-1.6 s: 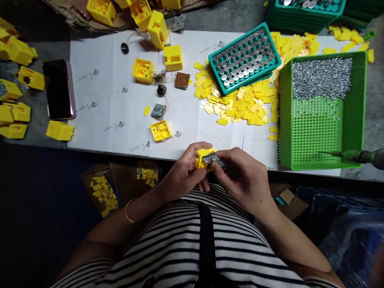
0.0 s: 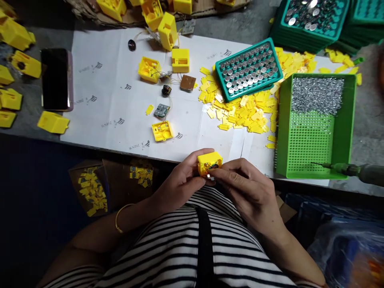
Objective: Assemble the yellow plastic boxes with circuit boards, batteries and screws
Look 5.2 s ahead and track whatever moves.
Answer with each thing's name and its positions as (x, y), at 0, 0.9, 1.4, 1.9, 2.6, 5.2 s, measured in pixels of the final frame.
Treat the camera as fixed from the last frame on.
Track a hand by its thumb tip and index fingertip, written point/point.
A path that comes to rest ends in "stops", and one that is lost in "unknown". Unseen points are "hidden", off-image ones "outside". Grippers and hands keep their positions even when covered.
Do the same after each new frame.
yellow plastic box: (209, 162) (208, 162) (207, 161) (235, 160) (265, 172) (264, 167)
small grey circuit board: (211, 176) (206, 167) (208, 164) (236, 161) (266, 173) (265, 167)
electric screwdriver: (364, 172) (364, 172) (364, 172) (364, 172) outside hidden
left hand: (210, 178)/(214, 151) (212, 170)/(213, 153) (212, 162)/(210, 149) (244, 161)/(239, 156) (277, 172)/(267, 171) (275, 170)/(270, 168)
right hand: (223, 182)/(209, 171) (214, 169)/(208, 164) (223, 170)/(214, 159) outside outside unknown

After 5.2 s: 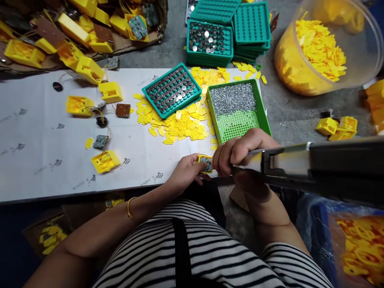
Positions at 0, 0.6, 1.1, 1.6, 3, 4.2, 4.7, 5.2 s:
yellow plastic box: (205, 164) (189, 158) (177, 168) (160, 166) (150, 150) (142, 143) (145, 146) (145, 145)
small grey circuit board: (205, 164) (188, 162) hidden hidden hidden hidden hidden hidden
electric screwdriver: hidden (355, 149) (322, 149) stops
left hand: (212, 164)/(211, 163) (184, 147)/(195, 151) (177, 172)/(179, 152) (163, 169)/(166, 153) (150, 148)/(154, 133) (145, 144)/(144, 133) stops

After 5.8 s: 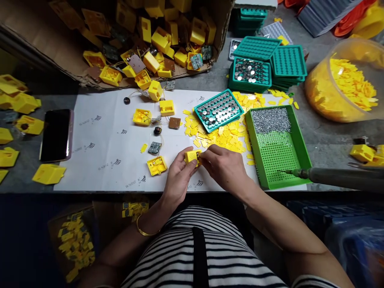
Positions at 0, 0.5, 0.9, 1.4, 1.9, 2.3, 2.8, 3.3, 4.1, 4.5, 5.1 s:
yellow plastic box: (193, 158) (196, 163) (190, 156) (193, 160) (193, 162) (193, 170) (195, 173) (205, 173) (213, 178) (217, 176) (232, 185)
electric screwdriver: (345, 178) (345, 178) (345, 178) (345, 178) (345, 178) (345, 178) (345, 178) (345, 178) (345, 178) (345, 178) outside
flat yellow battery cover: hidden hidden hidden hidden hidden hidden hidden (217, 172) (213, 172) (218, 173) (233, 180)
silver button batteries: (197, 156) (195, 154) (193, 152) (195, 157) (195, 158) (195, 167) (194, 169) (204, 170) hidden hidden hidden
left hand: (197, 157)/(193, 148) (199, 166)/(197, 154) (192, 156)/(191, 148) (195, 161)/(191, 149) (194, 162)/(192, 152) (196, 171)/(190, 162) (199, 171)/(194, 164) (201, 167)/(202, 162) (215, 172)/(213, 168) (216, 170)/(218, 168) (240, 178)/(236, 176)
right hand: (202, 157)/(203, 158) (201, 163)/(203, 155) (197, 164)/(199, 152) (199, 165)/(196, 163) (198, 169)/(196, 164) (200, 174)/(199, 167) (209, 157)/(209, 156) (219, 173)/(216, 166) (215, 172)/(211, 171) (365, 213)/(380, 187) (380, 146)/(347, 133)

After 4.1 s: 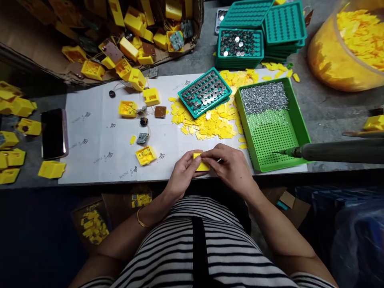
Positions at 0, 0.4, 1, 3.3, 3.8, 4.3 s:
yellow plastic box: (201, 162) (206, 161) (223, 169) (220, 166) hidden hidden
electric screwdriver: (342, 151) (342, 151) outside hidden (303, 149) (303, 149)
flat yellow battery cover: (201, 157) (208, 157) (224, 164) (221, 161) hidden hidden
left hand: (202, 156)/(203, 153) (204, 154)/(209, 153) (230, 161)/(228, 160) (222, 163)/(222, 163) (132, 169)/(129, 161) (145, 160)/(141, 147)
right hand: (202, 155)/(199, 155) (362, 184)/outside (383, 98)/(347, 93) unknown

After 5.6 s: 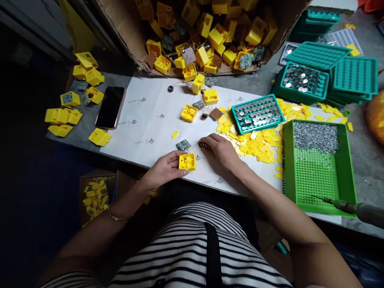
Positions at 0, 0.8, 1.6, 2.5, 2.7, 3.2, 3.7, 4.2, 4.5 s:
yellow plastic box: (187, 162) (204, 168) (207, 171) (207, 182) (209, 185) (209, 187) (211, 182) (208, 173) (212, 175)
small grey circuit board: (183, 145) (207, 156) (213, 151) (226, 167) (228, 168) (224, 169) (217, 168) (211, 188) (216, 183)
small round black speaker: (202, 144) (212, 167) (209, 177) hidden hidden (206, 191) (209, 186) (209, 177) hidden
left hand: (190, 171)/(187, 154) (205, 175)/(210, 158) (212, 182)/(214, 160) (218, 187)/(214, 177) (222, 184)/(216, 182) (221, 179)/(219, 184) (216, 176)/(219, 172) (211, 172)/(211, 164) (209, 184)/(215, 165)
right hand: (204, 147)/(200, 144) (213, 170)/(211, 163) (215, 178)/(208, 177) (222, 171)/(219, 166) (224, 172)/(223, 169) (224, 172)/(221, 171) (221, 171)/(223, 162) (218, 190)/(214, 189) (222, 186)/(218, 179)

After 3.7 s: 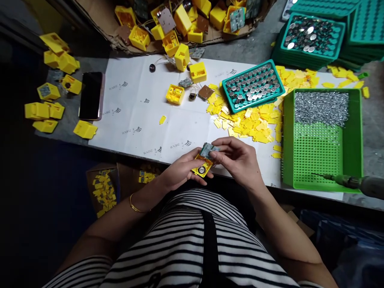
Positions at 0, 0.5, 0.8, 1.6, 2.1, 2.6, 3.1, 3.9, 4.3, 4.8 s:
yellow plastic box: (203, 166) (199, 156) (202, 158) (200, 161) (202, 161) (201, 163) (202, 165) (203, 167) (203, 168) (203, 170)
small grey circuit board: (208, 150) (201, 172) (207, 166) (209, 162) (205, 173) (209, 168) (207, 170) (213, 164) (211, 166) (204, 170)
small round black speaker: (202, 170) (200, 161) hidden hidden (207, 163) hidden hidden hidden hidden hidden
left hand: (208, 159)/(211, 155) (201, 155)/(201, 147) (199, 167)/(205, 147) (201, 166)/(204, 147) (203, 173)/(205, 149) (203, 172)/(206, 154) (207, 176)/(209, 155) (213, 182)/(209, 154) (210, 175)/(211, 157) (207, 177)/(211, 157)
right hand: (209, 153)/(213, 143) (207, 173)/(203, 172) (212, 168)/(208, 162) (209, 165)/(212, 161) (212, 176)/(208, 171) (211, 171)/(211, 166) (212, 170)/(207, 161) (215, 166)/(213, 157) (212, 170)/(209, 158) (211, 171)/(202, 162)

